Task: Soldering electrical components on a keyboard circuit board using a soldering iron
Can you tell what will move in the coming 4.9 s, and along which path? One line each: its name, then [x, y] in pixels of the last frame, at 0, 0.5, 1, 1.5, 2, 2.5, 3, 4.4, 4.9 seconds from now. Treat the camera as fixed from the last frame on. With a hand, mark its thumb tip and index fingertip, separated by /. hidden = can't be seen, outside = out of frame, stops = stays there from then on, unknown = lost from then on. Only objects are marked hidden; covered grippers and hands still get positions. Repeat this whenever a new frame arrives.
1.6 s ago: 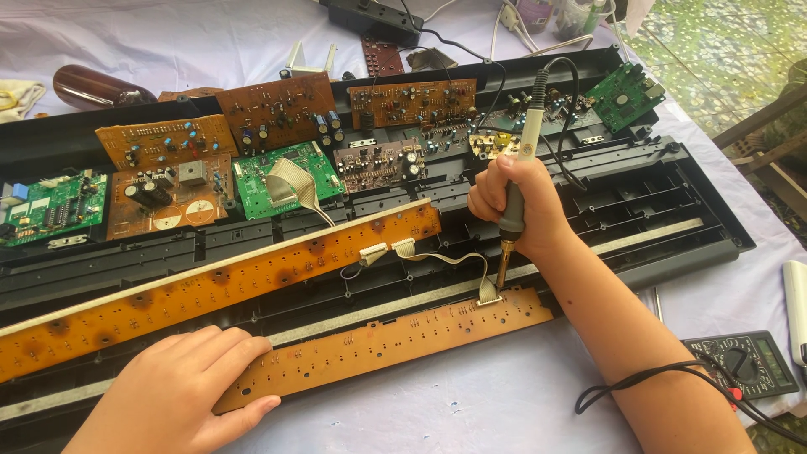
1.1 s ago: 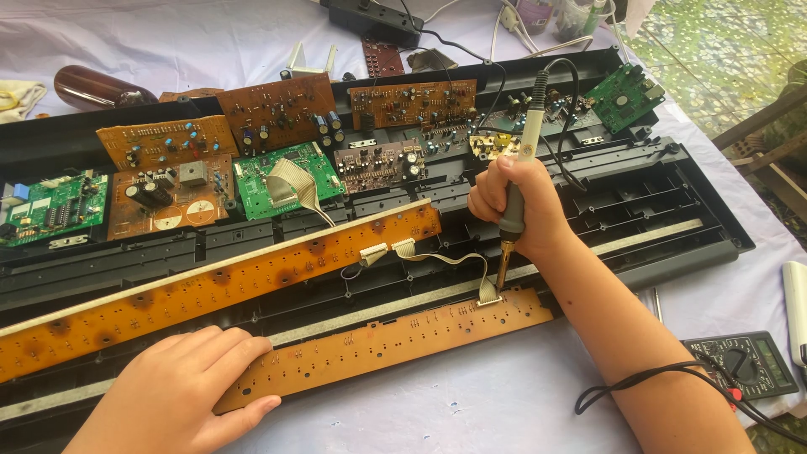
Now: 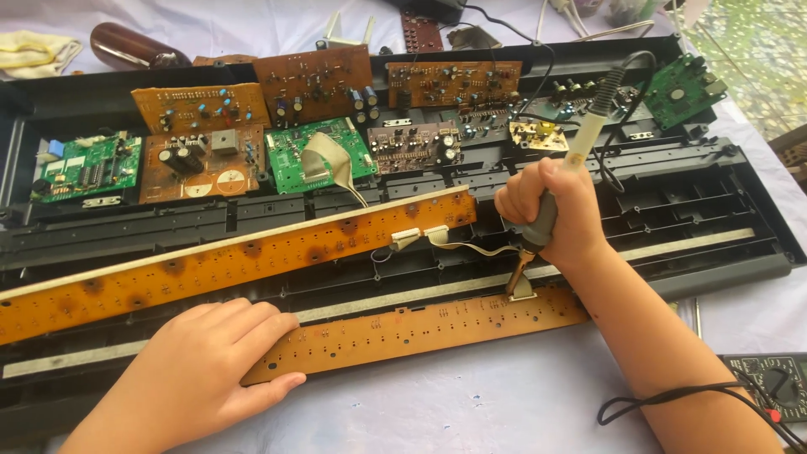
grey and white soldering iron: [564, 180] [565, 182] [561, 184] [528, 205] [538, 199] [528, 204] [534, 196] [470, 227] [463, 233]
right hand: [537, 166]/[537, 218] [556, 153]/[536, 214] [552, 158]/[532, 218] [510, 186]/[494, 227] [512, 182]/[508, 229] [514, 186]/[492, 231] [508, 178]/[505, 226] [448, 220]/[429, 244] [440, 217]/[433, 255]

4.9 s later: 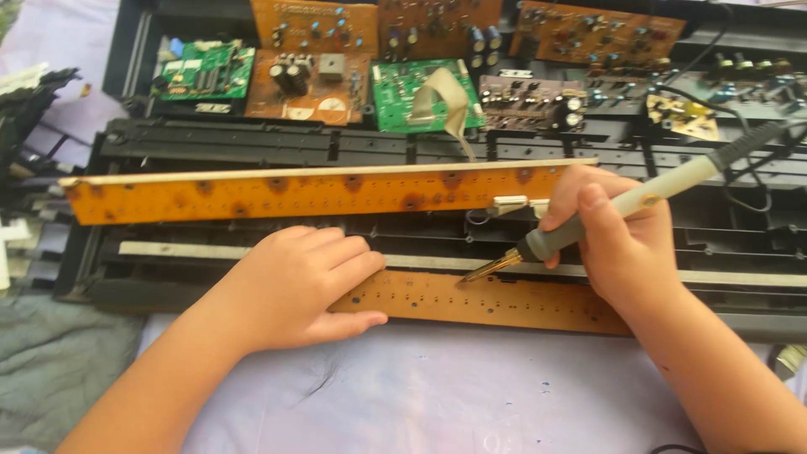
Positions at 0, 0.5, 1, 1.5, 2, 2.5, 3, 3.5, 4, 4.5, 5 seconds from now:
grey and white soldering iron: [605, 212] [605, 218] [600, 217] [574, 243] [556, 232] [511, 260] [499, 269] stops
left hand: [383, 319]/[371, 271] [378, 302]/[355, 283] [368, 286]/[355, 281] [344, 273]/[363, 271] [332, 274]/[353, 272] [328, 272]/[337, 272] stops
right hand: [586, 188]/[553, 230] [597, 180]/[567, 225] [589, 181]/[558, 224] [565, 243]/[535, 241] [542, 233]/[529, 230] [493, 265]/[487, 255] [473, 275]/[468, 269] [479, 270]/[468, 263] [475, 270]/[466, 272] [477, 271]/[469, 273] [481, 267]/[475, 273]

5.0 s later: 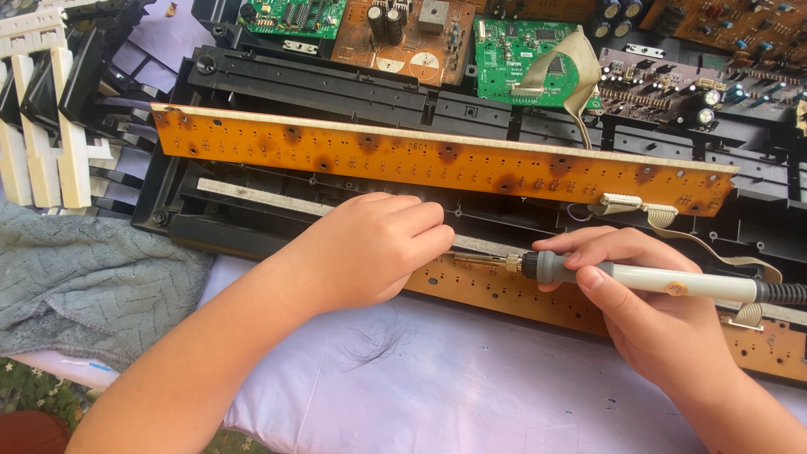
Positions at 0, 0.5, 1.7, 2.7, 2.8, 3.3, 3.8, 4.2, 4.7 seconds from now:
grey and white soldering iron: [610, 274] [616, 274] [639, 271] [661, 267] [667, 268] [681, 275] [704, 276] [665, 273] [605, 287]
right hand: [585, 270]/[576, 276] [591, 268]/[582, 276] [622, 255]/[621, 267] [650, 246]/[674, 244] [658, 250]/[684, 250] [675, 249]/[704, 245] [722, 244]/[741, 247] [664, 253]/[661, 253] [570, 286]/[564, 277]

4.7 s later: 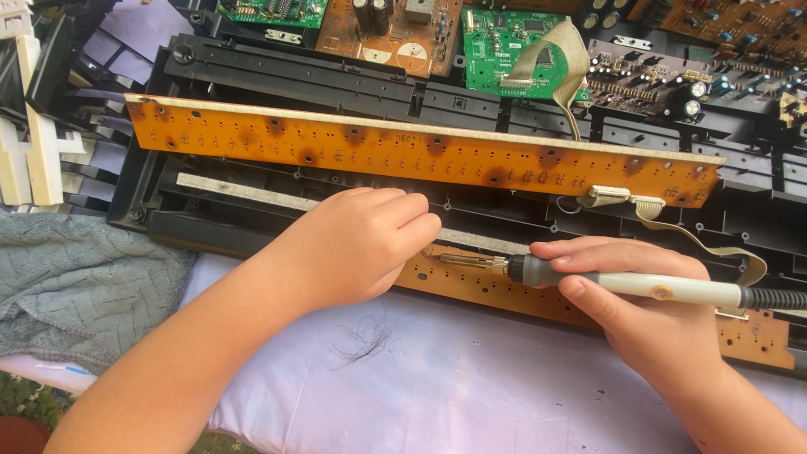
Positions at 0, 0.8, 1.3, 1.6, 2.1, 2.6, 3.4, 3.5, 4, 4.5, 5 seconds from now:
grey and white soldering iron: [595, 280] [603, 283] [625, 275] [635, 275] [666, 274] [690, 272] [731, 252] [744, 249] [742, 248] [734, 244] [609, 269]
right hand: [561, 279]/[555, 270] [575, 270]/[572, 282] [616, 258]/[602, 272] [633, 255]/[612, 269] [677, 242]/[647, 270] [712, 234]/[682, 264] [787, 218]/[750, 225] [795, 212]/[755, 222] [791, 211]/[751, 224] [774, 205]/[737, 214] [582, 283]/[581, 260]

